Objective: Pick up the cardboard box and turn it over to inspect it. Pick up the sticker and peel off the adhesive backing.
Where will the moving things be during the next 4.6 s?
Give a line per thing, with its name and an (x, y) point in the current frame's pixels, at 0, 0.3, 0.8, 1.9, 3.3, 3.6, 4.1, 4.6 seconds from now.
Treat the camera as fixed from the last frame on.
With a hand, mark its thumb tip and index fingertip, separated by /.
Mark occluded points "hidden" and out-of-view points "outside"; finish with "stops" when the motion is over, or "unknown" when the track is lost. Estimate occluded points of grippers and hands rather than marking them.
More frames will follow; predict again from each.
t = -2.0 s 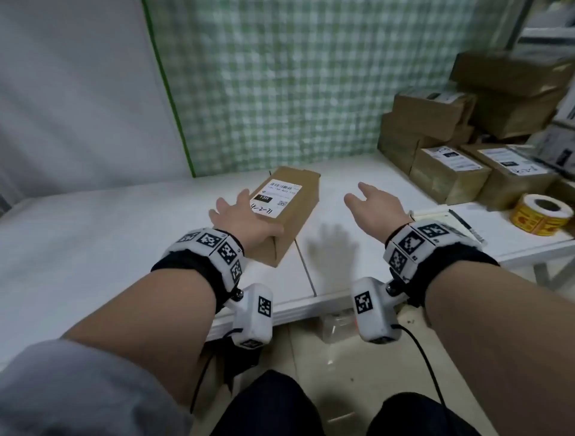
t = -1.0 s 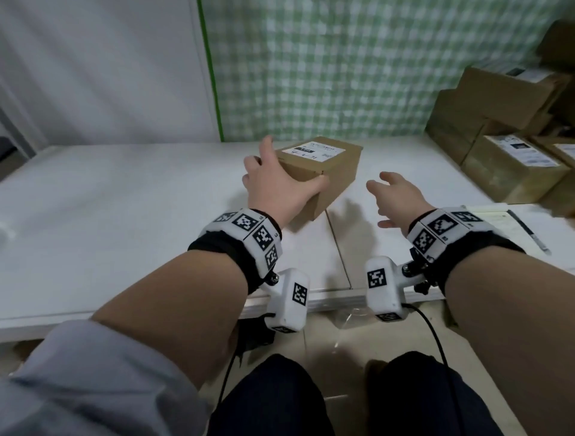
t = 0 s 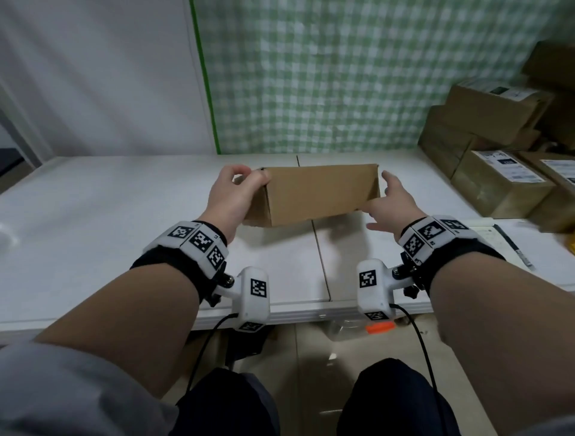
long cardboard box with white shipping label: (313, 194) (340, 197) (352, 195) (312, 211) (294, 214) stops
yellow and red fragile sticker: hidden (402, 224) (401, 225) (401, 213) (375, 201) (362, 210) (342, 201) (337, 216)
left hand: (268, 171)/(257, 171) (311, 202)/(289, 164) (339, 214)/(309, 170) (302, 238)/(281, 188) (365, 200)/(358, 185) (351, 220)/(359, 184) (340, 214)/(332, 171) (333, 222)/(336, 208)
right hand: (365, 204)/(383, 173) (413, 228)/(410, 232) (407, 230)/(415, 230) (416, 226)/(415, 216) (386, 208)/(388, 212) (372, 202)/(374, 210) (355, 216)/(358, 219) (343, 236)/(348, 236)

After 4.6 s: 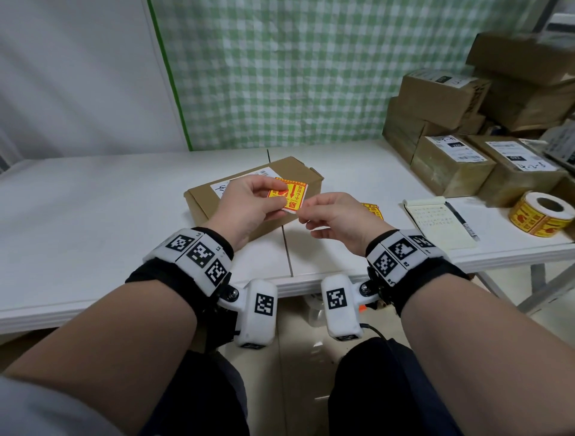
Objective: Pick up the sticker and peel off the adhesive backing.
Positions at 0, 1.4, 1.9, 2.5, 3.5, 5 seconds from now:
yellow and red fragile sticker: (288, 195) (298, 223) (298, 223) (294, 223) (293, 237) (286, 241)
left hand: (286, 201)/(288, 188) (295, 218)/(298, 224) (296, 216)/(296, 220) (292, 216)/(292, 223) (291, 233)/(293, 238) (288, 222)/(285, 232)
right hand: (296, 213)/(299, 212) (300, 220)/(300, 226) (299, 216)/(301, 223) (295, 216)/(295, 223) (296, 230)/(296, 239) (281, 216)/(285, 234)

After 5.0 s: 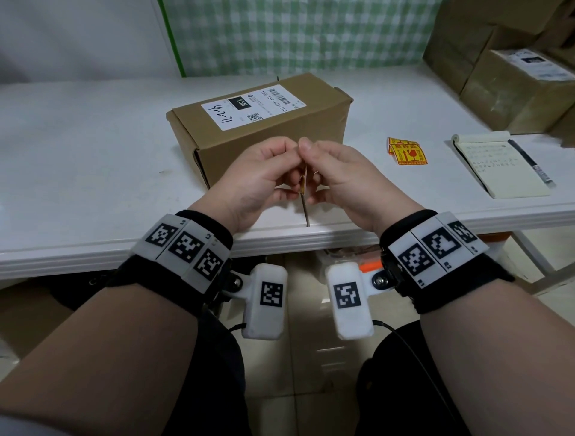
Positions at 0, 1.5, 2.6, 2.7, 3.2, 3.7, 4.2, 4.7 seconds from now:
yellow and red fragile sticker: (303, 178) (309, 167) (303, 154) (304, 155) (305, 145) (308, 149) (305, 154) (305, 160)
white sticker backing paper: hidden hidden hidden hidden hidden hidden (318, 144) (322, 155)
left hand: (306, 152)/(302, 164) (300, 150)/(300, 164) (300, 150)/(294, 156) (299, 154)/(298, 161) (310, 151)/(307, 170) (312, 154)/(322, 160) (298, 160)/(315, 152) (294, 162)/(311, 147)
right hand: (296, 141)/(301, 168) (315, 138)/(317, 154) (310, 134)/(318, 165) (298, 150)/(308, 176) (303, 153)/(310, 173) (314, 145)/(326, 161) (304, 157)/(310, 164) (321, 141)/(330, 158)

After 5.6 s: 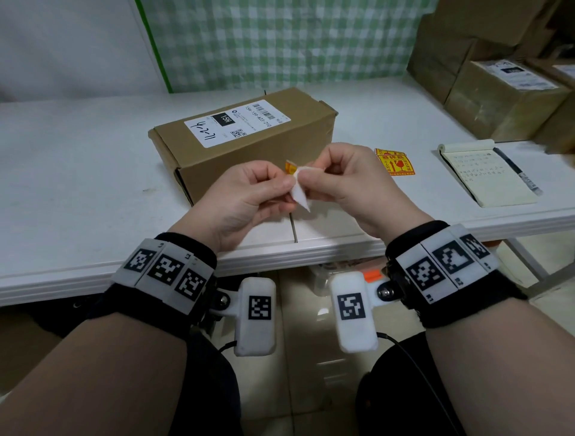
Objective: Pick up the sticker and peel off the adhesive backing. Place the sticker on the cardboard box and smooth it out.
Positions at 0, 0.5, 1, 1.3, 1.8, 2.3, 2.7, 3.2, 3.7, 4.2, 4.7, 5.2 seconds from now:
yellow and red fragile sticker: (297, 183) (298, 185) (294, 188) (291, 190) (295, 181) (290, 183) (291, 180) (293, 181) (285, 162) (291, 178) (276, 174) (266, 170)
white sticker backing paper: (305, 177) (308, 175) (309, 171) (309, 169) (310, 165) (310, 164) (320, 159) (327, 162) hidden hidden hidden hidden
left hand: (293, 180)/(290, 187) (299, 184)/(293, 188) (292, 190)/(294, 181) (301, 191)/(298, 182) (292, 180)/(281, 184) (294, 183)/(295, 172) (294, 181)/(285, 183) (292, 181)/(278, 180) (281, 173)/(270, 169) (289, 195)/(285, 172) (240, 146)/(234, 124) (257, 154)/(227, 126)
right hand: (294, 177)/(312, 179) (302, 172)/(313, 175) (292, 173)/(304, 177) (287, 175)/(295, 180) (306, 161)/(313, 171) (292, 168)/(307, 172) (308, 161)/(320, 167) (320, 156)/(331, 160) (316, 161)/(329, 167) (303, 180)/(314, 166) (288, 176)/(286, 164) (283, 164)/(264, 152)

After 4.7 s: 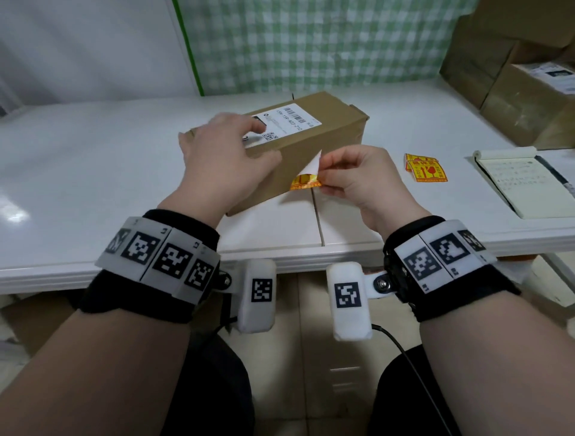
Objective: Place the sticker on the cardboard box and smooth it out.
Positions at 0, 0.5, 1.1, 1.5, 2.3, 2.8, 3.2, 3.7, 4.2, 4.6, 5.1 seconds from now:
long cardboard box with white shipping label: (277, 147) (277, 147) (279, 148) (280, 147) (280, 139) (286, 143) (288, 141) (290, 140) (294, 140) (299, 142) (299, 80)
yellow and red fragile sticker: (306, 177) (296, 173) (294, 170) (295, 165) (287, 120) (293, 118) (298, 116) (294, 124) (291, 131) (300, 138) (291, 62)
left hand: (273, 149)/(267, 127) (289, 157)/(260, 129) (273, 159)/(257, 128) (255, 169)/(216, 121) (217, 120)/(221, 139) (220, 129)/(226, 141) (218, 124)/(224, 142) (221, 127)/(226, 140) (238, 144)/(215, 104) (270, 183)/(244, 108) (272, 113)/(253, 68)
right hand: (318, 179)/(317, 168) (312, 168)/(295, 155) (310, 172)/(296, 159) (306, 171)/(301, 146) (269, 117)/(309, 77) (244, 91)/(284, 50) (223, 122)/(237, 75) (240, 98)/(248, 60) (301, 98)/(301, 80) (337, 140)/(315, 82) (357, 76)/(352, 79)

